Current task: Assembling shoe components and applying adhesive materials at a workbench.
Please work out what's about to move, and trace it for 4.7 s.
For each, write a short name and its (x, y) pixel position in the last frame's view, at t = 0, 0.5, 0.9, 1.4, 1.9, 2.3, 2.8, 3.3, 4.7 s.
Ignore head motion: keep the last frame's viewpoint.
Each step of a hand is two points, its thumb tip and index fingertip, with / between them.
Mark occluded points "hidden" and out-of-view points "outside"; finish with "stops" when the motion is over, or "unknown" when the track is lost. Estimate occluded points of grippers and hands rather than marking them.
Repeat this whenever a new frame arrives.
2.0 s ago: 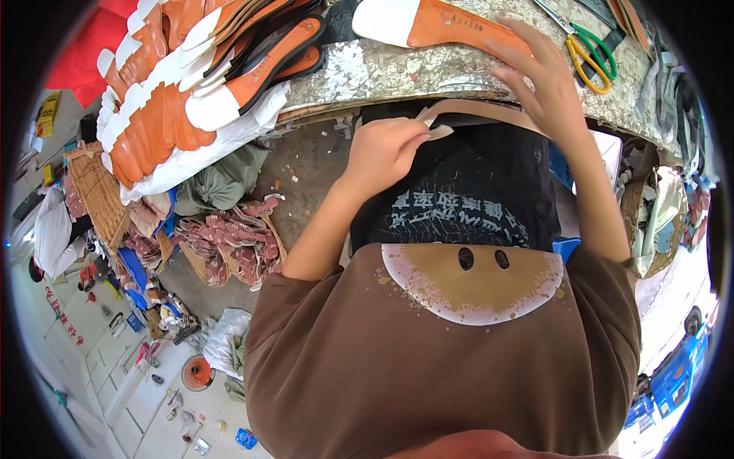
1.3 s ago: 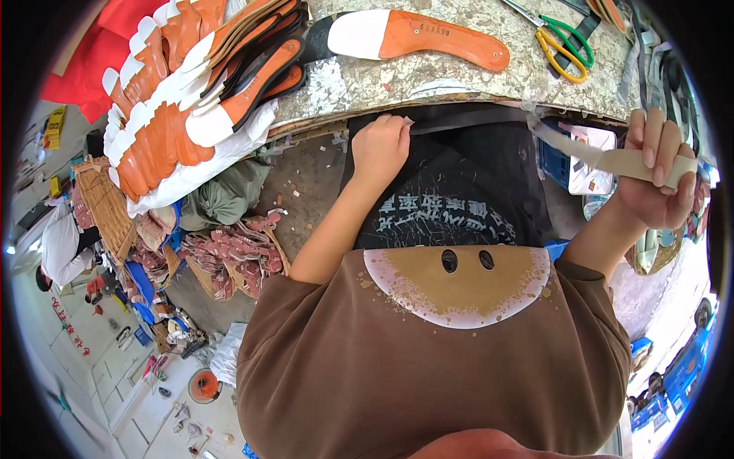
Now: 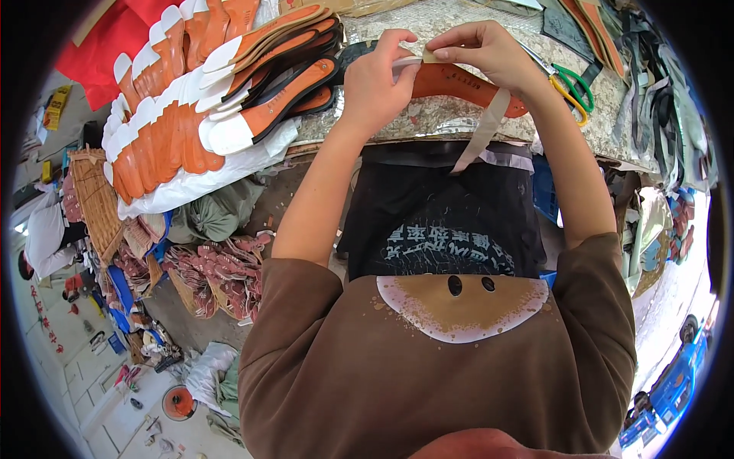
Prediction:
orange insole with white toe: (438, 80) (436, 84) (447, 85) (438, 90) (471, 95) (489, 102) (480, 115) (488, 151) (458, 139)
beige edging strip: (491, 118) (488, 129) (494, 118) (486, 150) (503, 147) (530, 158) (536, 142) (513, 148) (464, 59)
left hand: (417, 66)/(412, 41) (418, 67)/(411, 48) (422, 69)/(422, 65) (426, 66)/(426, 66) (457, 89)/(474, 77) (477, 91)/(475, 84) (486, 117)/(470, 104) (481, 154)/(462, 137) (455, 88)/(466, 77)
right hand: (438, 53)/(431, 47) (431, 60)/(429, 54) (459, 62)/(465, 62) (460, 87)/(458, 74) (487, 94)/(491, 86) (513, 101)/(522, 99) (610, 198)/(608, 207) (527, 147)/(514, 160) (480, 113)/(486, 117)

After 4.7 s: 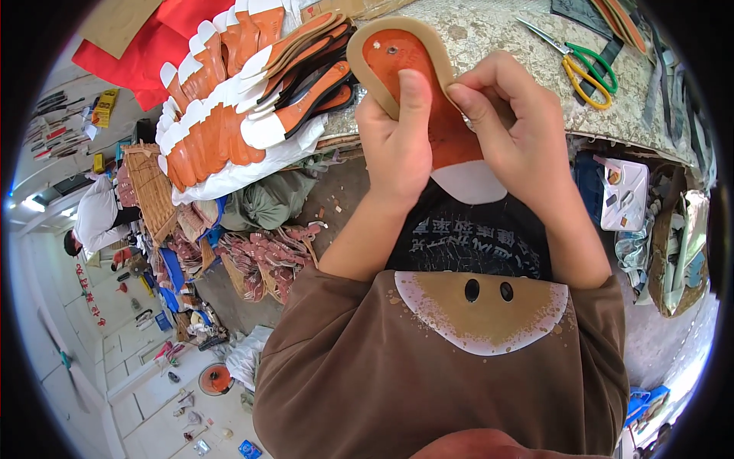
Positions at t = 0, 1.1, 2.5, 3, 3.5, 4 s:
orange insole with white toe: (438, 120) (394, 101) (391, 112) (400, 95) (353, 120) (481, 212)
beige edging strip: (430, 44) (402, 89) (411, 91) (411, 68) (370, 92) (500, 206)
scissors with green and yellow handles: (573, 63) (573, 63) (573, 63) (573, 59) (493, 162) (496, 159)
left hand: (421, 72)/(437, 60) (443, 115)/(445, 104) (401, 141)/(436, 134) (421, 100)/(450, 91) (402, 105)/(391, 81) (458, 156)/(466, 124)
right hand: (458, 93)/(467, 97) (514, 116)/(517, 149) (586, 138)/(583, 162) (598, 81)/(584, 45) (478, 195)/(492, 125) (479, 194)/(499, 141)

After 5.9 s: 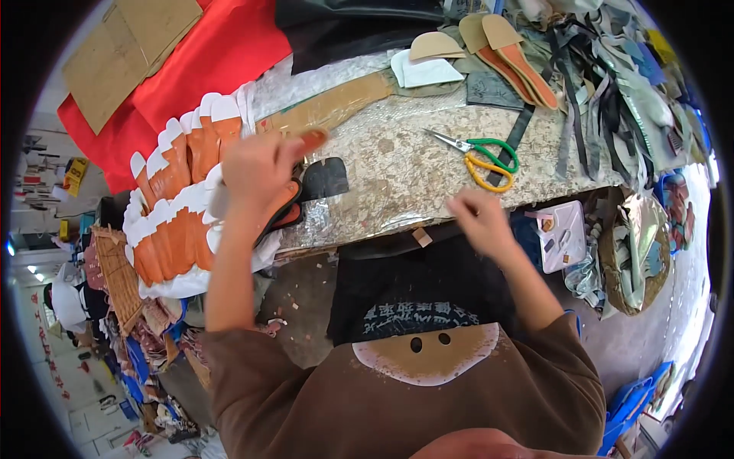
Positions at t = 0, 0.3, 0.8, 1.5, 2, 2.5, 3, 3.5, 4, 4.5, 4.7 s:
orange insole with white toe: (296, 146) (274, 135) (240, 151) (240, 156) (310, 185) (367, 207) (363, 210) (374, 210) (408, 165) (531, 48) (534, 46)
beige toe cover pieces: (436, 46) (436, 46) (399, 31) (300, 252) (273, 239) (303, 228) (298, 230) (310, 224) (317, 225) (325, 224) (326, 220)
left hand: (303, 142)/(279, 155) (276, 127)/(265, 126) (339, 203)/(357, 186) (293, 259)/(307, 237) (259, 241)/(278, 214) (287, 222)/(312, 194) (279, 225)/(305, 198) (284, 227)/(307, 205) (288, 227)/(307, 207) (293, 224)/(311, 204) (295, 221)/(314, 202)
right hand: (448, 204)/(458, 211) (454, 79)/(457, 77) (439, 47)/(417, 36) (267, 144)/(258, 128) (341, 215)/(346, 188) (390, 245)/(399, 215) (385, 246)/(398, 221) (392, 248)/(409, 231) (428, 204)/(441, 192) (550, 80)/(545, 61) (551, 77)/(546, 59)

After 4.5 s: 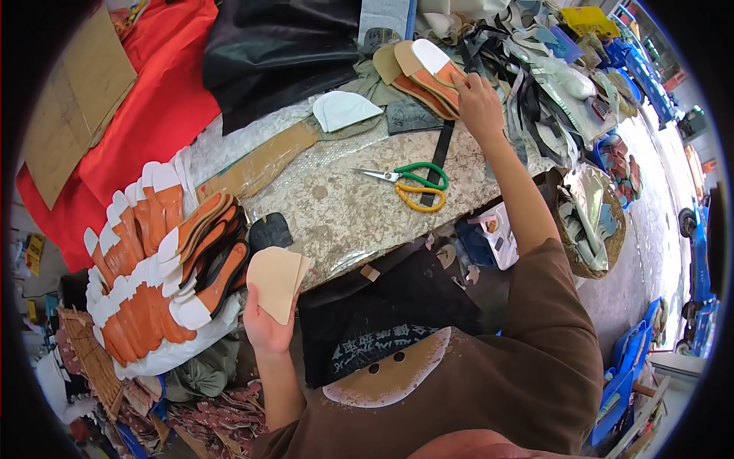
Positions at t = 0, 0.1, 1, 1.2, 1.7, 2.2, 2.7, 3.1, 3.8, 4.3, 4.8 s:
orange insole with white toe: (439, 67) (442, 64) (385, 125) (358, 187) (360, 246) (387, 244) (342, 256) (343, 256) (338, 259) (343, 246) (354, 253)
beige toe cover pieces: (278, 279) (278, 276) (287, 255) (295, 249) (308, 238) (311, 238) (304, 259) (305, 263) (304, 262) (312, 258) (322, 258)
left hand: (248, 285)/(261, 262) (249, 282)/(263, 260) (255, 263)/(273, 241) (263, 258)/(282, 236) (281, 244)/(301, 220) (285, 241)/(300, 221) (285, 258)/(309, 230) (288, 260)/(311, 229) (286, 264)/(308, 235) (289, 253)/(312, 223) (309, 249)/(325, 233)
right hand: (462, 92)/(455, 75) (463, 89)/(456, 73) (411, 153)/(407, 143) (386, 210)/(375, 203) (380, 260)/(372, 255) (391, 237)/(392, 265) (356, 280)/(369, 259) (358, 280)/(376, 259) (354, 288)/(378, 267) (357, 266)/(359, 242) (367, 246)/(358, 269)

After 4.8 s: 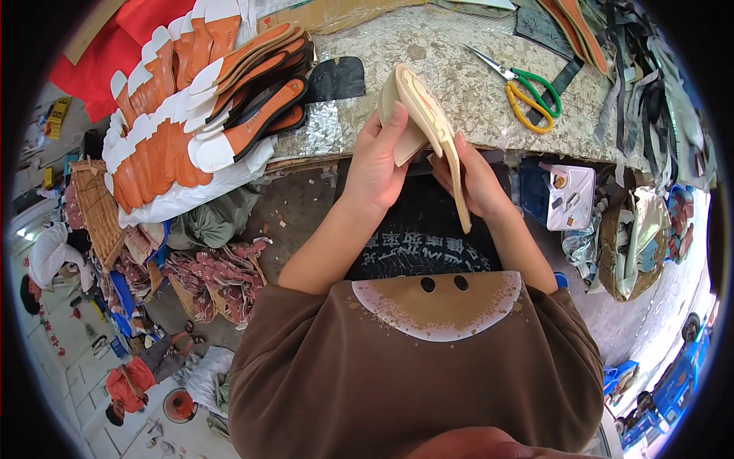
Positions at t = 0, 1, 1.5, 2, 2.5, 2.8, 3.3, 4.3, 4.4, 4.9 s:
orange insole with white toe: (436, 132) (601, 2) (581, 15) stops
beige toe cover pieces: (401, 120) (359, 130) (376, 127) (346, 141) (318, 115) (345, 137) (337, 129) (352, 130) (354, 127) (348, 126)
orange insole with white toe: (241, 57) (241, 57) (241, 57) (241, 47) (377, 105) (394, 125) (391, 132) (393, 133) (395, 133) (571, 18)
left hand: (393, 103)/(414, 95) (329, 132)/(350, 121) (345, 131)/(366, 121) (322, 147)/(344, 134) (301, 118)/(325, 91) (323, 119)/(358, 91) (320, 126)/(355, 92) (318, 115)/(365, 90) (324, 116)/(367, 92) (321, 132)/(338, 115)
right hand: (456, 131)/(433, 152) (604, 13)/(611, 12) outside (277, 30)/(272, 19) (400, 156)/(416, 135) (405, 189)/(436, 156) (403, 191)/(433, 159) (411, 171)/(407, 150) (413, 172)/(407, 152) (564, 69)/(570, 59)

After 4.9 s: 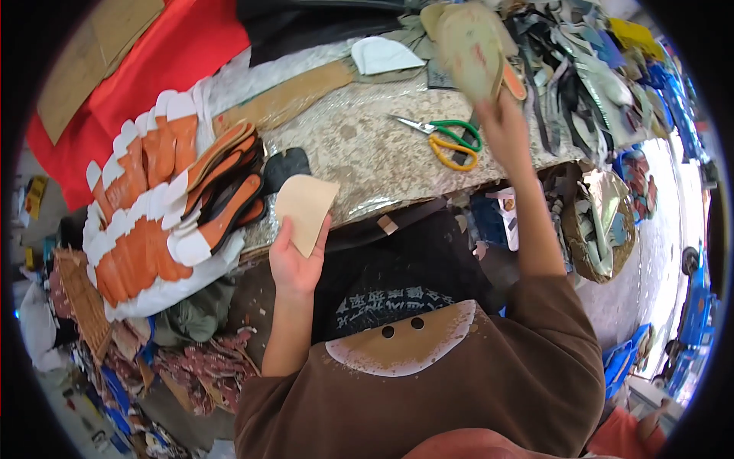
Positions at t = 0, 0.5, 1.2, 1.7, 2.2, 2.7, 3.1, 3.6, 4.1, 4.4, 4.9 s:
beige toe cover pieces: (305, 209) (304, 218) (305, 230) (312, 223) (301, 208) (297, 186) (294, 171) (320, 193) (319, 197) (314, 201) (320, 191)
orange insole with white toe: (473, 57) (488, 50) stops
orange insole with white toe: (206, 161) (206, 161) (222, 137) (285, 86) (327, 116) (348, 107) (396, 183) (371, 194) (367, 197) (359, 202) (358, 192)
orange insole with white toe: hidden hidden (236, 143) (298, 93) (293, 108) (288, 146) (282, 138) stops
left hand: (283, 218)/(295, 200) (290, 230)/(298, 210) (289, 240)/(301, 223) (291, 234)/(304, 215) (277, 222)/(293, 200) (286, 180)/(279, 181) (263, 173)/(278, 147) (298, 190)/(326, 153) (300, 193)/(327, 156) (281, 206)/(323, 164) (285, 183)/(325, 164)
right hand: (478, 106)/(482, 95) (351, 97)/(352, 83) (251, 133)/(252, 109) (325, 111)/(325, 93) (343, 128)/(324, 130) (350, 155)/(332, 143) (384, 224)/(380, 205) (377, 252)/(400, 217) (378, 254)/(403, 223) (377, 252)/(394, 213) (374, 235)/(394, 207)

